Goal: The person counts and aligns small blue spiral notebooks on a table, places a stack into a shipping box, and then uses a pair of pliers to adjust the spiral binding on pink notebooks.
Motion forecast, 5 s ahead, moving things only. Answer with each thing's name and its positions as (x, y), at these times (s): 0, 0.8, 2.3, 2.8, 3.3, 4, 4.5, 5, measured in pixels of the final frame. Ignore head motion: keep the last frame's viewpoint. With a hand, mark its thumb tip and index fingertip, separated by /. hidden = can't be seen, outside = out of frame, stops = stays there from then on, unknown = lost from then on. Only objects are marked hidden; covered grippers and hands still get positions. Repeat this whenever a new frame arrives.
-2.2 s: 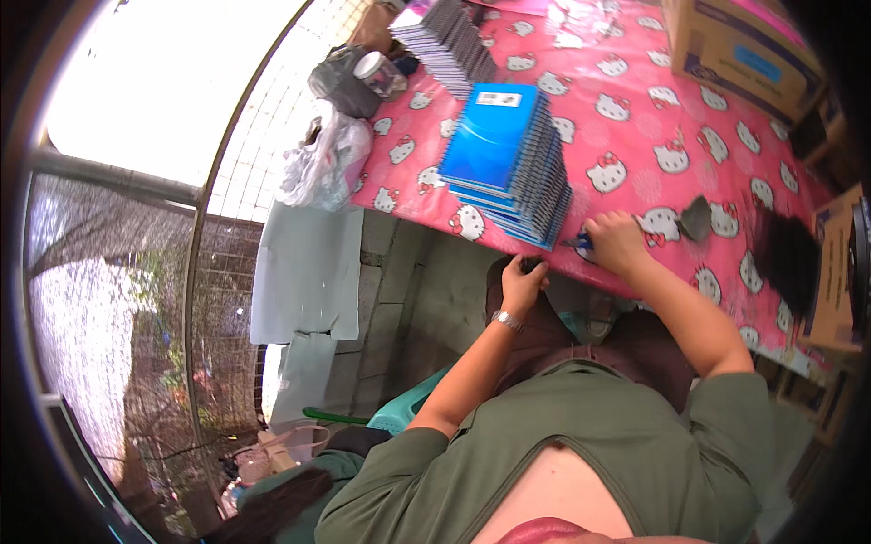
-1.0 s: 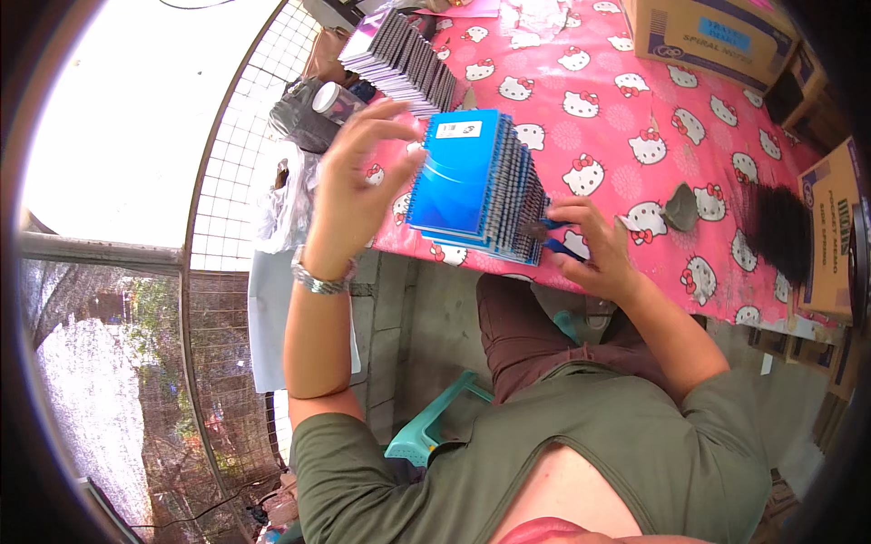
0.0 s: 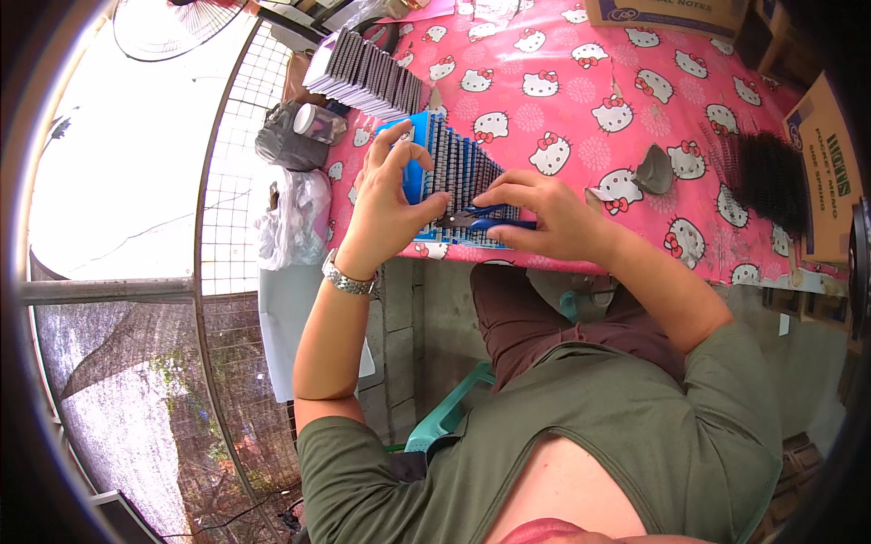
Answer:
blue-handled pliers: (485, 219) (489, 223) (484, 228) (489, 240) (489, 230) (497, 231) (505, 228) (506, 230)
right hand: (497, 229)/(487, 207) (496, 241)/(482, 221) (502, 249)/(486, 215) (503, 247)/(493, 235) (509, 249)/(492, 217) (510, 245)/(498, 223) stops

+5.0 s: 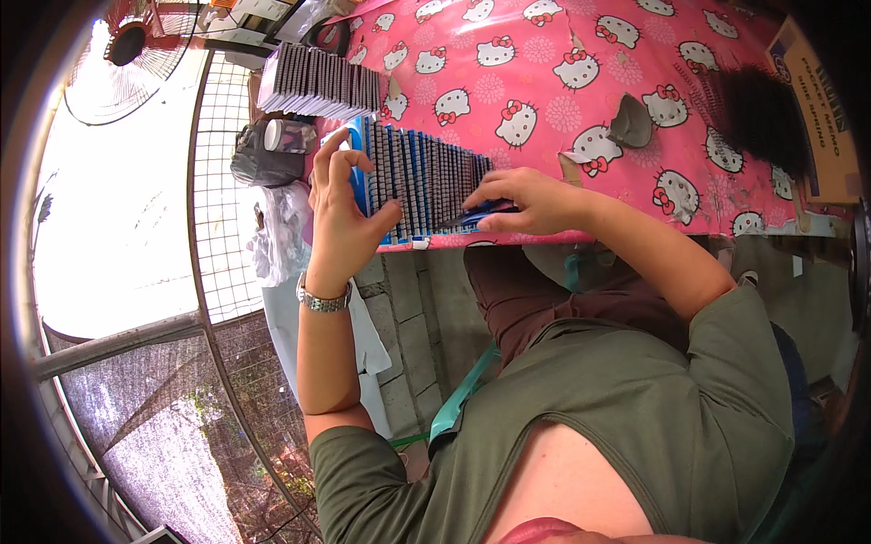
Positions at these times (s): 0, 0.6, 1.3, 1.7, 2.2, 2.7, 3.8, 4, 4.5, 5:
blue-handled pliers: (475, 215) (476, 217) (477, 219) (478, 229) (483, 220) (486, 218) (486, 221) (490, 217) (492, 219) (497, 217)
right hand: (486, 235)/(471, 210) (487, 234)/(470, 210) (485, 243)/(471, 219) (482, 237)/(479, 233) (486, 236)/(473, 213) (490, 229)/(477, 204) (493, 238)/(487, 224) (497, 231)/(487, 210) stops

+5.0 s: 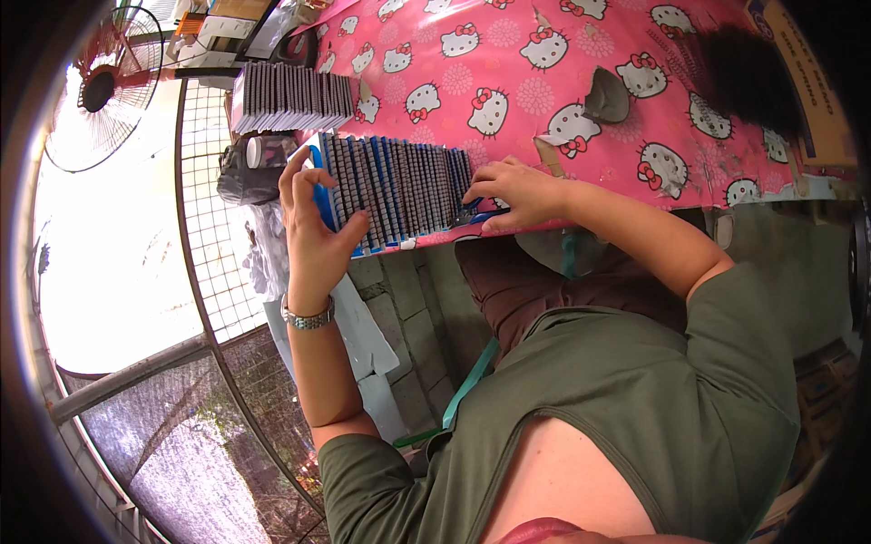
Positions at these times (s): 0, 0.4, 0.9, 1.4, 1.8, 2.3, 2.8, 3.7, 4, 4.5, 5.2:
blue-handled pliers: (476, 211) (477, 210) (478, 213) (482, 210) (483, 207) (486, 202) (488, 204) (494, 205) (492, 197) (501, 205) (485, 203)
left hand: (356, 216)/(328, 186) (355, 216)/(328, 186) (353, 216)/(326, 187) (354, 216)/(327, 188) (354, 215)/(327, 187) (353, 215)/(326, 187) (354, 216)/(328, 188) (353, 217)/(328, 188) (351, 219)/(325, 188) (455, 224)/(462, 198) (454, 222)/(461, 201)
right hand: (484, 224)/(469, 202) (489, 228)/(475, 206) (492, 230)/(473, 205) (489, 221)/(475, 201) (489, 224)/(479, 203) (490, 217)/(479, 195) (496, 221)/(484, 200) (503, 220)/(489, 203) (504, 214)/(488, 198) (509, 218)/(487, 198) (493, 214)/(489, 205)

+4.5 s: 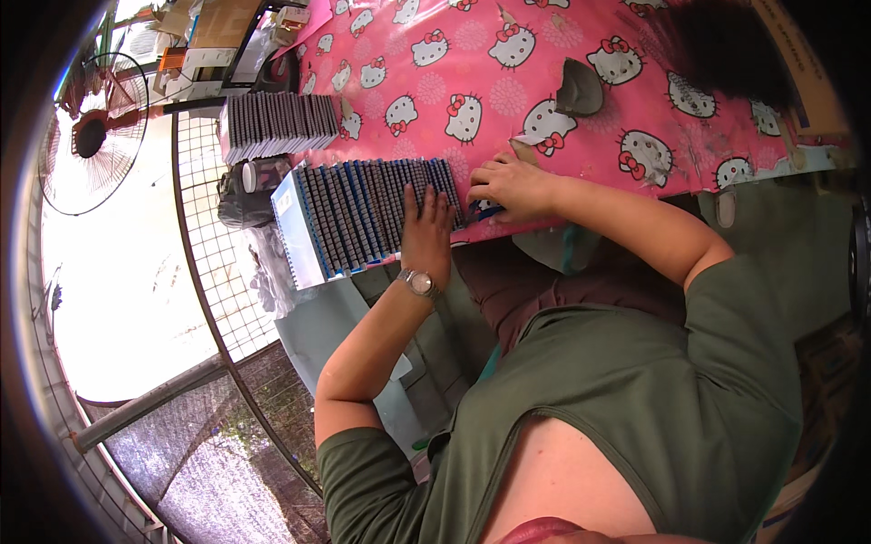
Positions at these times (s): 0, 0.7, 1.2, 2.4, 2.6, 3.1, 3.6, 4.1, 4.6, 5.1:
blue-handled pliers: (485, 209) (469, 209) (475, 207) (475, 206) (514, 144) (488, 165) stops
tall stack of blue spiral notebooks: (365, 216) (364, 213) (363, 215) (362, 222) (362, 222) (362, 222) (369, 215) (346, 221) (390, 194) (384, 174)
left hand: (443, 232)/(449, 205) (443, 229)/(448, 208) (445, 228)/(453, 204) (467, 283)/(467, 273) (376, 276)/(377, 257) (303, 232)/(318, 207) (342, 179)/(358, 163) (336, 210)/(360, 187) (378, 254)/(398, 221) (410, 222)/(425, 197)
right hand: (497, 221)/(473, 203) (480, 218)/(477, 209) (483, 217)/(477, 201) (491, 213)/(490, 191) (475, 180)/(467, 146) (329, 195)/(340, 126) (352, 208)/(333, 176) (340, 180)/(371, 120) (415, 123)/(419, 136) (431, 136)/(424, 142)

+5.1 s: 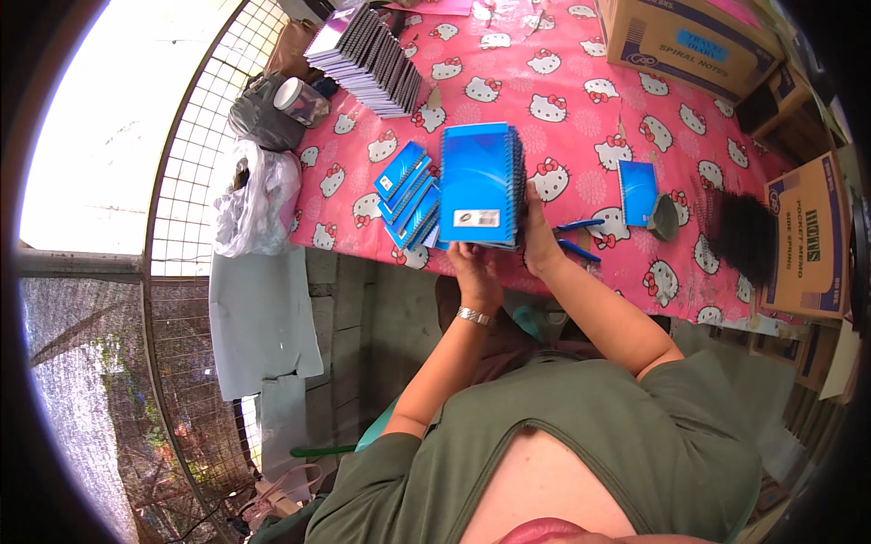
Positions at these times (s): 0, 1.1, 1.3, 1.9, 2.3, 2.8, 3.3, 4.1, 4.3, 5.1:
tall stack of blue spiral notebooks: (482, 186) (514, 102) stops
small stack of blue spiral notebooks: (408, 194) (440, 220) (449, 227) (457, 223) (454, 208) (500, 57) (508, 48) (524, 62) (524, 62) (520, 85)
blue spiral notebook: (638, 193) (638, 193) (638, 193) (638, 193) (638, 193) (638, 193) (646, 188) (504, 42) (473, 47) (499, 37)
left hand: (447, 239)/(466, 224) (439, 206)/(428, 212) (446, 220)/(443, 220) (462, 253)/(442, 211) (468, 235)/(449, 197) (473, 33)/(468, 68) (471, 16)/(444, 31) (465, 24)/(465, 33) (457, 46)/(444, 39) (470, 73)/(456, 45)
right hand: (535, 182)/(504, 179) (475, 201)/(480, 204) (449, 208)/(471, 203) (479, 246)/(471, 182) (485, 235)/(471, 165) (544, 34)/(549, 51) (606, 172)/(618, 167) outside (542, 13)/(556, 16) (543, 103)/(519, 125)

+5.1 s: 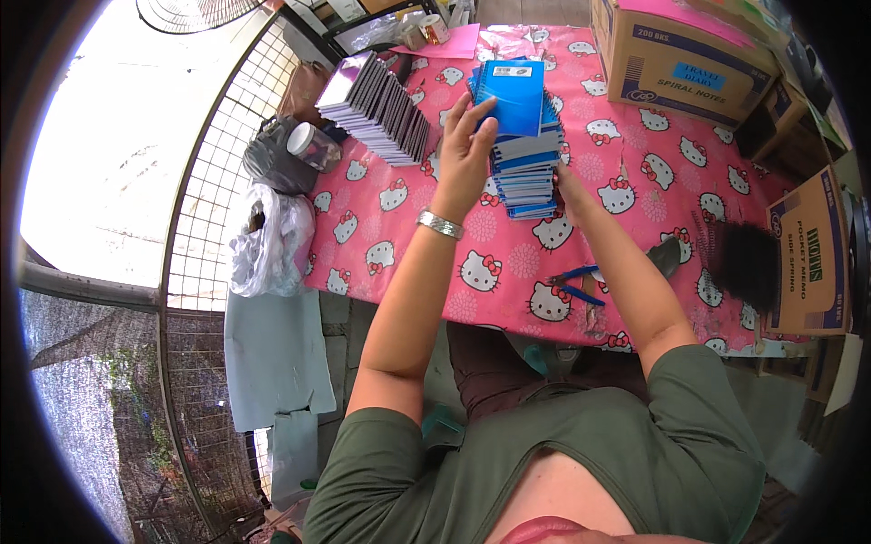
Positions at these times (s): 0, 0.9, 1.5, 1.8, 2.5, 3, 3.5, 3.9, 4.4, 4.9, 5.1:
tall stack of blue spiral notebooks: (524, 156) (405, 168) (357, 166) (362, 158) (362, 158) (362, 158) (362, 158) (362, 158) hidden hidden hidden
small stack of blue spiral notebooks: (531, 136) (401, 153) (343, 154) (348, 147) hidden hidden hidden hidden hidden hidden hidden
blue spiral notebook: (510, 98) (381, 134) (325, 141) (324, 139) (324, 139) (324, 139) (324, 139) hidden hidden hidden hidden
open cardboard box: (811, 256) (811, 256) (811, 256) (811, 256) (811, 256) (836, 262) (844, 265) stops
left hand: (483, 127)/(469, 97) (377, 210)/(397, 195) (331, 200)/(357, 192) (341, 161)/(302, 145) (461, 161)/(450, 117) (819, 275)/(836, 255) unknown
right hand: (554, 150)/(530, 171) (444, 175)/(446, 184) (390, 174)/(411, 182) (463, 204)/(474, 189) unknown

